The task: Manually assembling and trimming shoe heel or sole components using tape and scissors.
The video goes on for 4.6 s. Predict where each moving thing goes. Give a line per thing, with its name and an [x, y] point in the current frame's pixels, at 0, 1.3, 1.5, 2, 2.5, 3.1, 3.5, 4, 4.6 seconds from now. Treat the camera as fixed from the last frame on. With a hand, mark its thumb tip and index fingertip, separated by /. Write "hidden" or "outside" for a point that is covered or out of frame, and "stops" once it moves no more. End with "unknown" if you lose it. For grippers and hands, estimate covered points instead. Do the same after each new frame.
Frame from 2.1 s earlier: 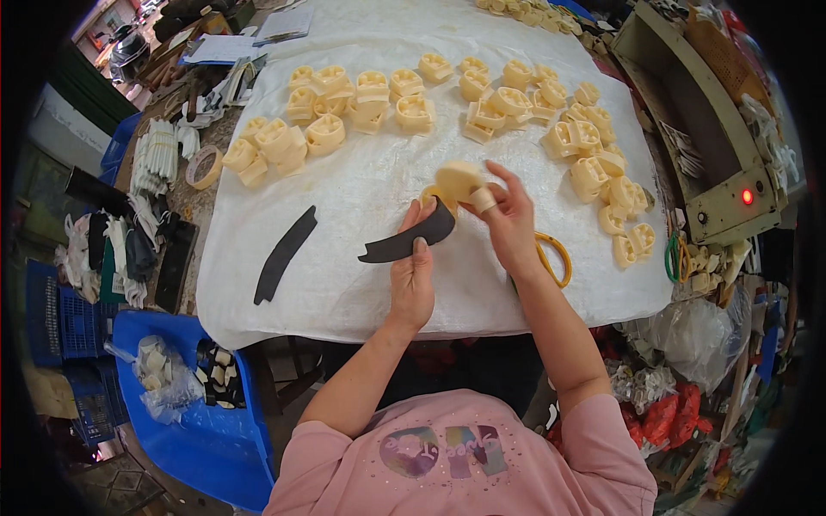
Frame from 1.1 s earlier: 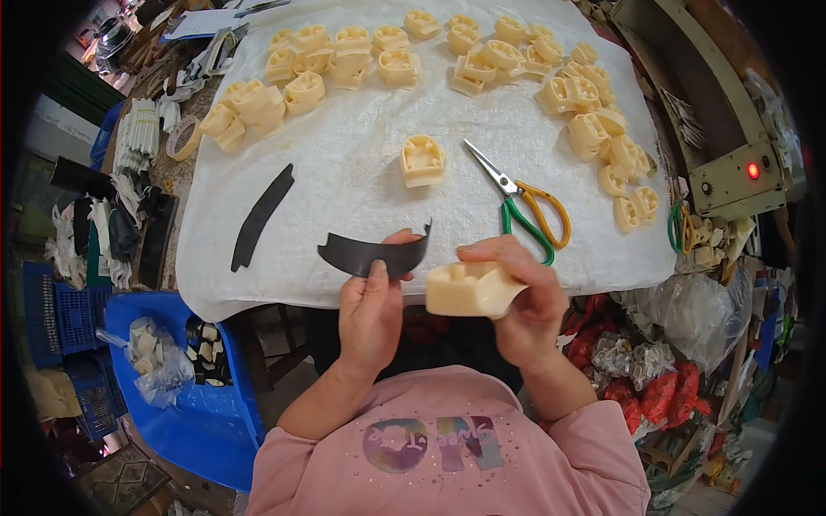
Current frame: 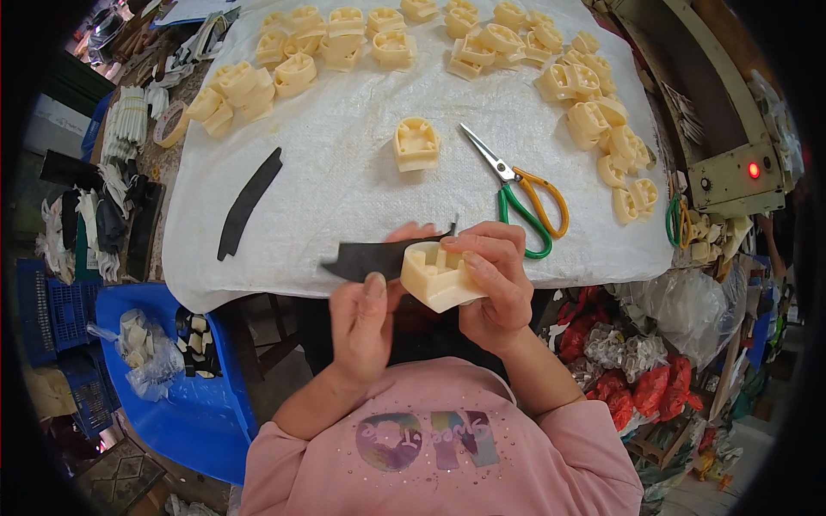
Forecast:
cream plastic heel block: [438, 275] [436, 267] [439, 280] [443, 269] [435, 289] [396, 257] [434, 283] [435, 268] [448, 285]
black curved covering strip: [383, 258] [432, 249] [427, 260] [430, 257] [425, 244] [418, 226] [444, 259] [429, 251] [445, 260]
left hand: [370, 267]/[405, 230] [411, 272]/[441, 242] [428, 278]/[456, 259] [420, 286]/[418, 267] [439, 289]/[422, 285] [386, 278]/[385, 277] [424, 302]/[426, 301] [435, 293]/[439, 296] [441, 301]/[442, 303]
right hand: [449, 273]/[459, 259] [460, 285]/[446, 271] [459, 293]/[446, 283] [465, 286]/[452, 270] [455, 300]/[439, 287] [476, 321]/[486, 288] [493, 271]/[474, 257] [472, 272]/[453, 258] [454, 287]/[443, 243]

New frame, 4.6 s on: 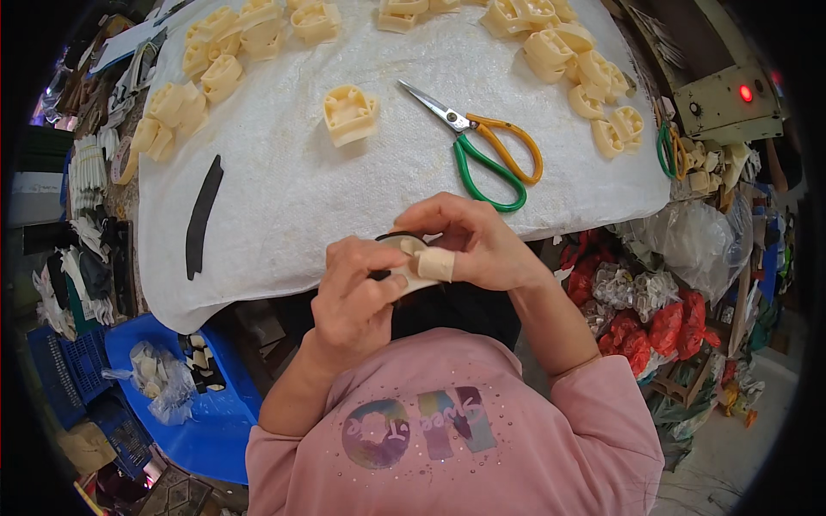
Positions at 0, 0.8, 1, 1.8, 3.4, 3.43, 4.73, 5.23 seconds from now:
cream plastic heel block: [408, 262] [406, 250] [417, 256] [430, 239] [386, 250] [384, 248] [411, 247] [390, 229]
black curved covering strip: [399, 235] [375, 248] [384, 249] [401, 233] [365, 218] [358, 221] [399, 215] [379, 198]
left hand: [404, 279]/[400, 285] [398, 249]/[388, 244] [408, 256]/[401, 249] [378, 284]/[376, 200] [327, 236]/[355, 190] [315, 232]/[354, 187] [431, 260]/[385, 229] [417, 234]/[363, 217]
right hand: [415, 262]/[396, 215] [417, 235]/[418, 221] [422, 232]/[430, 224] [434, 271]/[433, 182] [412, 243]/[381, 200] [413, 238]/[379, 199] [435, 214]/[417, 217] [400, 241]/[412, 173]

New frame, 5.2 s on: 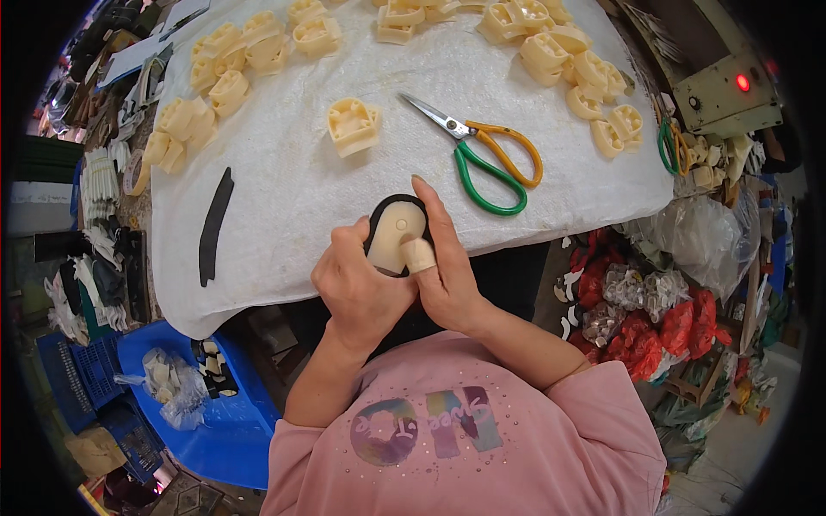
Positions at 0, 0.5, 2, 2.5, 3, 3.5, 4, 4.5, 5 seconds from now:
cream plastic heel block: [396, 235] [430, 242] [397, 264] [405, 263] [400, 255] [385, 244] [386, 239] [379, 240] hidden
black curved covering strip: [385, 205] [407, 233] [390, 231] [401, 235] [401, 223] [394, 219] [388, 218] [382, 219] hidden
green and yellow handled scissors: [463, 133] [463, 133] [463, 133] [463, 133] [463, 133] [464, 132] [487, 243] [462, 289] [463, 284]
left hand: [423, 239]/[370, 223] [393, 272]/[376, 243] [373, 274]/[375, 278] [389, 275]/[390, 274] [366, 265]/[377, 249] [358, 260]/[364, 245] [380, 266]/[389, 250] [374, 267]/[379, 248] unknown
right hand: [406, 246]/[415, 181] [436, 210]/[414, 198] [435, 281]/[407, 241] [430, 281]/[416, 260] [431, 258]/[413, 233] [495, 175]/[492, 140] [485, 300]/[493, 230] [465, 325]/[453, 297] [466, 309]/[450, 304]

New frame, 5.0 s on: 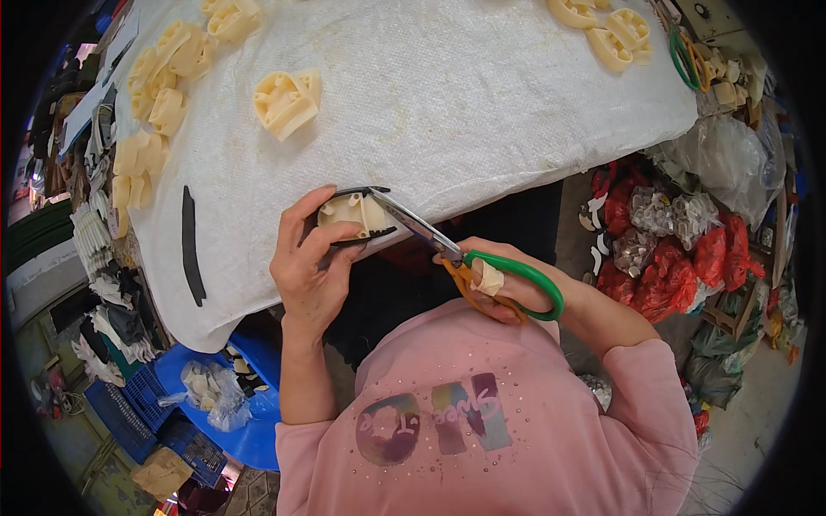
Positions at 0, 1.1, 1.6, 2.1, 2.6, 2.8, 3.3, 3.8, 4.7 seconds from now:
cream plastic heel block: hidden [355, 208] [354, 210] [347, 211] [349, 210] [342, 208] [347, 205] [207, 331] hidden
black curved covering strip: hidden [349, 184] [347, 186] [335, 190] [340, 189] [335, 186] [339, 182] [221, 340] hidden
green and yellow handled scissors: [454, 253] [554, 125] [510, 111] [450, 120] [530, 161] [475, 166] [547, 131] [488, 60] [234, 169]
right hand: [463, 282]/[448, 273] [522, 177]/[489, 59] [471, 140]/[452, 63] [414, 150]/[397, 93] [484, 182]/[459, 105] [438, 190]/[410, 138] [508, 145]/[482, 74] [510, 96]/[499, 54] outside

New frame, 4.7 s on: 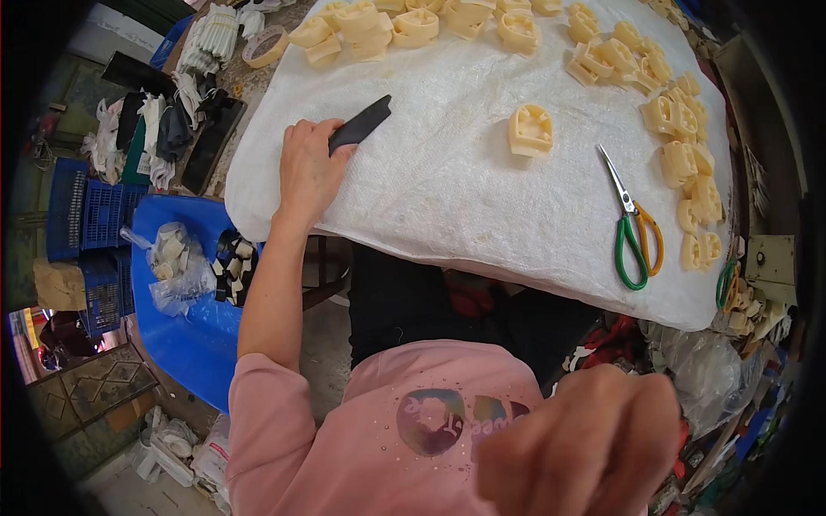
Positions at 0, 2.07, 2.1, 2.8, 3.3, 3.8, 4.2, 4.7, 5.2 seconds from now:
black curved covering strip: [348, 132] [424, 168] stops
black curved covering strip: hidden [624, 200] [625, 200] [492, 182] [512, 166] [473, 218] [478, 231] [472, 229] [498, 224]
cream plastic heel block: [530, 129] [530, 129] [530, 129] [532, 132] [613, 139] [544, 275] [530, 274] [521, 258] [523, 243]
left hand: [345, 143]/[337, 123] [406, 188]/[436, 157] [408, 196]/[440, 165] [486, 179]/[517, 177] [512, 180]/[505, 218] [468, 218]/[504, 205] [479, 234]/[519, 216] [468, 237]/[508, 219] [482, 229]/[498, 223]
right hand: outside [630, 233]/[637, 221] [631, 233]/[638, 222] [551, 164]/[542, 131] [639, 150]/[627, 127] [540, 278]/[570, 258] [542, 269]/[565, 260] [528, 259]/[550, 237] [532, 277]/[534, 255]

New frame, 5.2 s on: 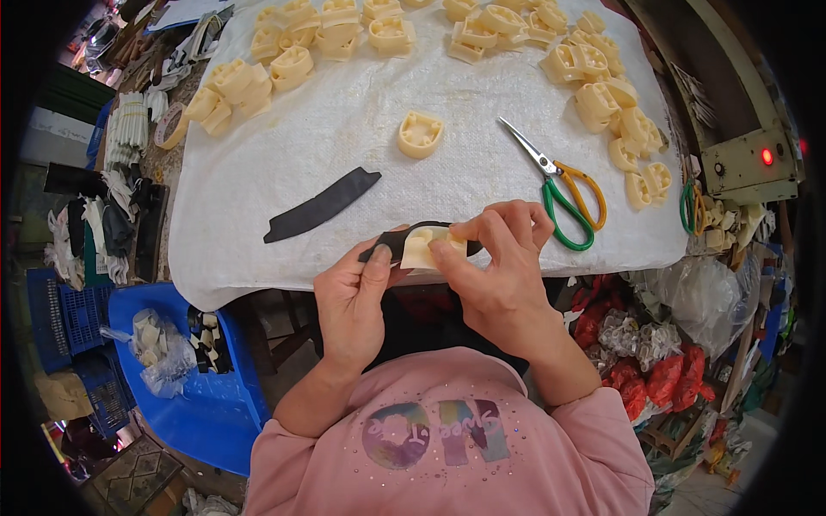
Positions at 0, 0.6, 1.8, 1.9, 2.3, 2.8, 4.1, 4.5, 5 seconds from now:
black curved covering strip: [398, 237] [442, 213] [425, 252] [439, 251] [426, 236] [409, 217] [449, 246] [443, 247] [438, 239]
cream plastic heel block: [429, 248] [445, 234] [445, 262] [459, 263] [452, 284] [387, 251] [443, 267] stops
left hand: [381, 248]/[402, 235] [421, 271]/[416, 220] [427, 271]/[426, 259] [441, 273]/[434, 257] [453, 276]/[440, 271] [378, 281]/[379, 281] [431, 292]/[442, 284] [428, 288]/[431, 281] [442, 283]/[440, 281]
right hand: [451, 277]/[438, 258] [454, 265]/[443, 247] [461, 276]/[449, 254] [465, 278]/[457, 253] [458, 289]/[448, 267] [454, 324]/[461, 264] [483, 264]/[462, 250] [487, 244]/[471, 224] [456, 258]/[445, 209]

